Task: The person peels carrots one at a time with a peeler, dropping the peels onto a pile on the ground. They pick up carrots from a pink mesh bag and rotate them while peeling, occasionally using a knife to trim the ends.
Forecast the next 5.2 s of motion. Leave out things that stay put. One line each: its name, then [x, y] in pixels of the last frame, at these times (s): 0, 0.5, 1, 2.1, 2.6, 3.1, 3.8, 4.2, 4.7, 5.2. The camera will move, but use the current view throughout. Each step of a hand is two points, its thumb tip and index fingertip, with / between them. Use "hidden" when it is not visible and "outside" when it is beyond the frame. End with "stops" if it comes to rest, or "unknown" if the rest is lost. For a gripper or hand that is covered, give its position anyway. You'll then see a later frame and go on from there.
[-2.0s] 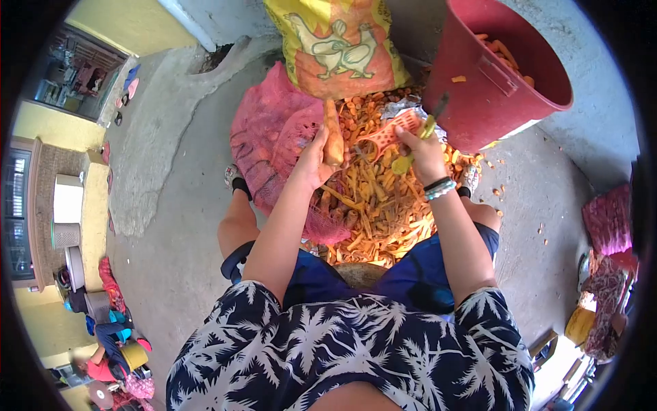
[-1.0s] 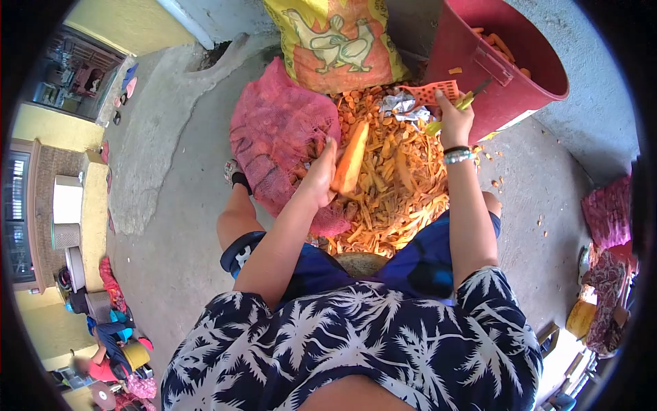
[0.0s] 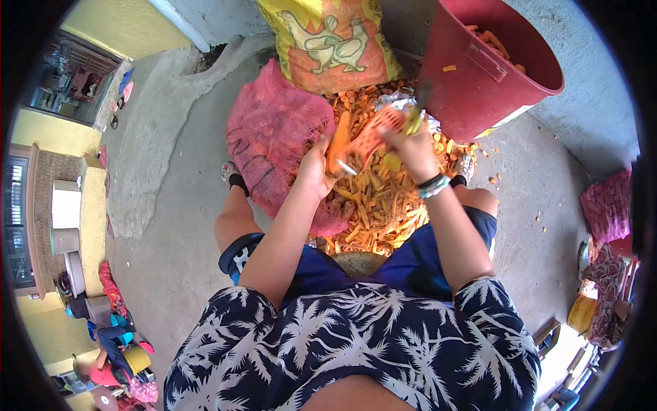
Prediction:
tapered carrot: [340, 143] [345, 149] [345, 148] [360, 158] [352, 168] [336, 146] [341, 141] [343, 158] [353, 171] [351, 165]
orange plastic peeler: [371, 139] [386, 127] [373, 143] [427, 100] [426, 103] [371, 180] [370, 141] [396, 119] [424, 102] [387, 122]
yellow-handled knife: [413, 122] [426, 117] [415, 123] [456, 107] [463, 108] [385, 151] [416, 126] [435, 116] [454, 106] [428, 115]
left hand: [325, 136]/[341, 137] [330, 138]/[350, 144] [334, 143]/[353, 148] [351, 153]/[347, 154] [333, 152]/[348, 176] [326, 138]/[329, 153] [329, 130]/[344, 129] [328, 141]/[347, 145] [342, 153]/[358, 159] [337, 148]/[354, 154]
right hand: [379, 130]/[386, 115] [396, 120]/[401, 109] [383, 132]/[386, 120] [432, 98]/[438, 97] [431, 103]/[435, 100] [375, 175]/[376, 161] [386, 127]/[390, 117] [407, 114]/[410, 105] [430, 98]/[437, 94] [398, 114]/[404, 108]

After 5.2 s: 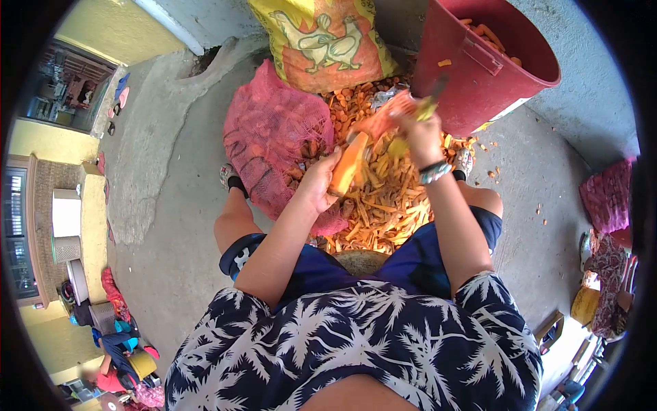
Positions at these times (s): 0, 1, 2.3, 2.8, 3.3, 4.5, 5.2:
tapered carrot: [348, 164] [335, 162] [345, 164] [328, 156] [333, 153] [347, 158] [336, 161]
orange plastic peeler: [383, 119] [422, 103] [380, 130] [388, 151] [372, 183] [384, 128] [397, 119]
yellow-handled knife: [424, 111] [460, 110] [419, 122] [399, 132] [367, 156] [427, 125] [441, 121]
left hand: [333, 147]/[350, 152] [332, 179]/[326, 143] [348, 172]/[335, 162] [341, 164]/[334, 150] [344, 163]/[341, 151] [361, 173]/[355, 160] [357, 171]/[347, 156]
right hand: [394, 111]/[400, 105] [436, 100]/[439, 96] [390, 121]/[395, 117] [389, 140]/[385, 131] [371, 166]/[370, 159] [394, 122]/[404, 112] [413, 111]/[417, 106]

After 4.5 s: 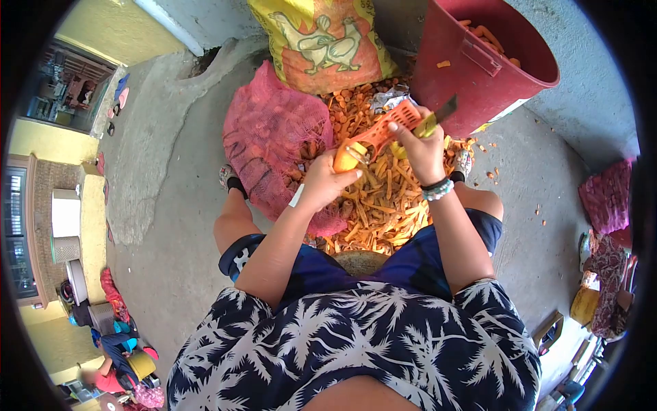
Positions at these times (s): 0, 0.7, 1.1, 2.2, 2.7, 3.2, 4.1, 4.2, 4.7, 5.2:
tapered carrot: [346, 159] [335, 162] [344, 167] [352, 171] [330, 141] [337, 141] [355, 144] [356, 148] [364, 154] [361, 161]
orange plastic peeler: [383, 129] [396, 120] [421, 96] [384, 134] [415, 119] [419, 112] [380, 133] [380, 135] [425, 105] [458, 97]
yellow-handled knife: [425, 126] [440, 122] [455, 107] [420, 112] [440, 112] [453, 112] [428, 120] [424, 120] [470, 115] [493, 116]
left hand: [360, 174]/[354, 161] [356, 171]/[346, 157] [359, 182]/[354, 166] [345, 180]/[339, 167] [342, 150]/[335, 133] [315, 140]/[334, 140] [336, 142]/[357, 153] [337, 144]/[355, 161] [358, 162]/[368, 166] [356, 167]/[360, 166]
right hand: [393, 123]/[402, 113] [411, 112]/[416, 107] [425, 93]/[434, 89] [393, 118]/[395, 114] [419, 114]/[425, 108] [427, 105]/[432, 101] [394, 120]/[397, 109] [389, 123]/[392, 111] [445, 98]/[447, 95] [474, 93]/[481, 93]

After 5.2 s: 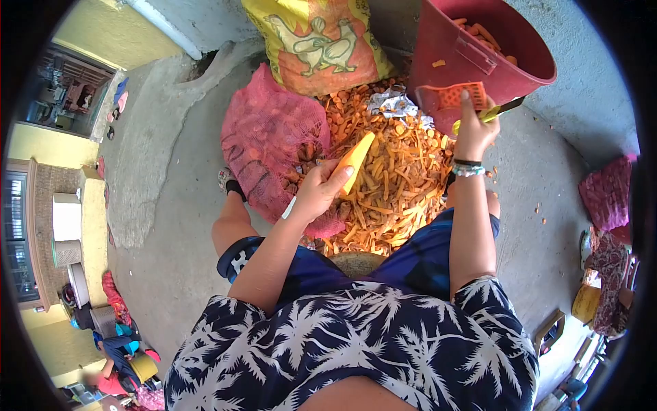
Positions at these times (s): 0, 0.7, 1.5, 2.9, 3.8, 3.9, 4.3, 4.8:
blunt-tipped carrot: hidden hidden hidden [273, 173] [302, 174] [307, 167] [314, 168] [308, 182]
orange plastic peeler: [452, 97] [476, 87] [412, 75] [377, 161] [344, 144] [334, 166] [346, 169] [376, 96]
yellow-handled knife: [488, 114] [501, 112] [426, 83] [420, 158] [404, 135] [395, 150] [387, 150] [415, 90]
left hand: [349, 169]/[354, 168] [353, 1]/outside [308, 125]/[307, 124] [253, 165]/[279, 156] [288, 162]/[309, 157] [294, 162]/[312, 154] [296, 161]/[313, 149] [291, 172]/[315, 170]
right hand: [467, 92]/[474, 92] [491, 87]/[492, 93] [422, 71]/[422, 70] [391, 152]/[394, 149] [371, 126]/[371, 129] [358, 149]/[358, 148] [346, 171]/[361, 142] [376, 100]/[395, 88]

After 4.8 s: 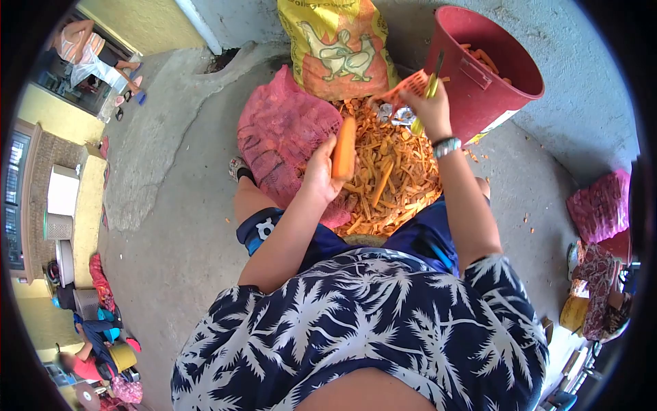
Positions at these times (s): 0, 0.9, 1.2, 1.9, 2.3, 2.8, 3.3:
blunt-tipped carrot: [345, 149] [357, 150] [343, 141] [360, 141] [355, 143] [352, 145] [364, 154]
orange plastic peeler: [401, 91] [378, 117] [385, 111] [382, 128] [394, 118] [422, 86] [419, 86]
yellow-handled knife: [430, 89] [404, 106] [415, 104] [412, 120] [425, 113] [447, 86] [443, 85]
left hand: [333, 138]/[351, 141] [342, 137]/[358, 136] [330, 132]/[350, 134] [350, 134]/[364, 133] [342, 134]/[360, 138] [338, 134]/[359, 141] [349, 143]/[367, 150]
right hand: [402, 93]/[416, 88] [380, 115]/[392, 96] [386, 109]/[401, 95] [384, 127]/[399, 109] [394, 117]/[408, 101] [421, 83]/[434, 77] [421, 82]/[434, 74]

